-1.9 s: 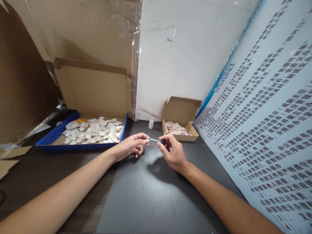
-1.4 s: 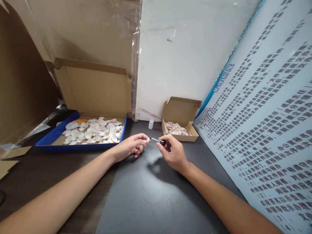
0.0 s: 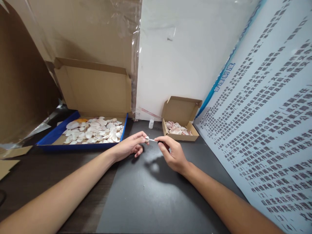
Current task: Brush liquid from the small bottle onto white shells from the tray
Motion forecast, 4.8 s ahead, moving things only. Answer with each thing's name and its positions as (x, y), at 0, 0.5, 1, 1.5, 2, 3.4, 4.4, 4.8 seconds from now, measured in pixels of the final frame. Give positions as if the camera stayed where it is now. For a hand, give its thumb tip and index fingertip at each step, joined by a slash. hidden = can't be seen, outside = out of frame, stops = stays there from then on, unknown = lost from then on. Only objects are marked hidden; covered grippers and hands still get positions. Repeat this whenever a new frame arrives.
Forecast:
right hand: (159, 144)/(155, 142) (160, 142)/(157, 140) (158, 144)/(156, 141) (158, 145)/(154, 143) (158, 145)/(155, 143) (160, 149)/(159, 147) stops

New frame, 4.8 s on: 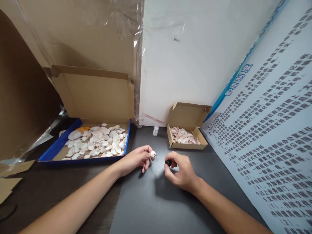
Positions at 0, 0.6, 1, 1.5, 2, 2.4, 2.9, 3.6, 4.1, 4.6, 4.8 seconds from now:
right hand: (166, 165)/(166, 163) (166, 161)/(165, 159) (165, 164)/(163, 161) (165, 163)/(163, 160) (166, 163)/(165, 162) (166, 162)/(165, 160) (166, 163)/(165, 161) (167, 161)/(165, 158) stops

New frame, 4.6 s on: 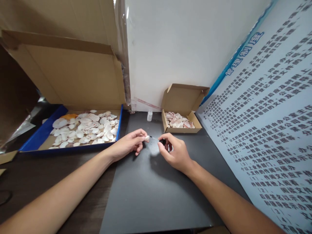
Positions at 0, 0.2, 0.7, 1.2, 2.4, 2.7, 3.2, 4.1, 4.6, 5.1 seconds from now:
black-capped applicator brush: (159, 140) (158, 141) (158, 142) (155, 145) (156, 142) (158, 143) (154, 145) (158, 144) stops

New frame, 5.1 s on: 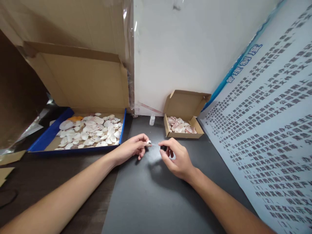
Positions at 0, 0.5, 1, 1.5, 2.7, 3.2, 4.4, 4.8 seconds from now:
black-capped applicator brush: (159, 146) (160, 145) (160, 147) (160, 148) (159, 143) (161, 140) (161, 143) (160, 146)

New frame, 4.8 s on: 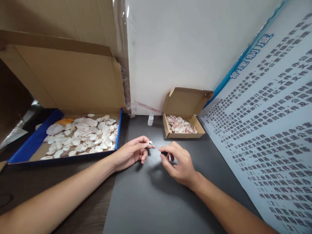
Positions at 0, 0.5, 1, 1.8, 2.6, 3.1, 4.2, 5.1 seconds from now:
black-capped applicator brush: (160, 151) (162, 147) (159, 149) (159, 148) (160, 149) (162, 149) (163, 144) (162, 145)

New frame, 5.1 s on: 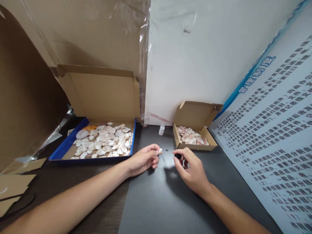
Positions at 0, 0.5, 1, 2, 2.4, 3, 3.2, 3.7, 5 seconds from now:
left hand: (163, 152)/(159, 152) (162, 152)/(160, 152) (162, 152)/(160, 152) (162, 153)/(160, 154) (162, 154)/(159, 155) (161, 150)/(159, 154) (161, 150)/(159, 153) (160, 148)/(159, 151) (181, 133)/(181, 136)

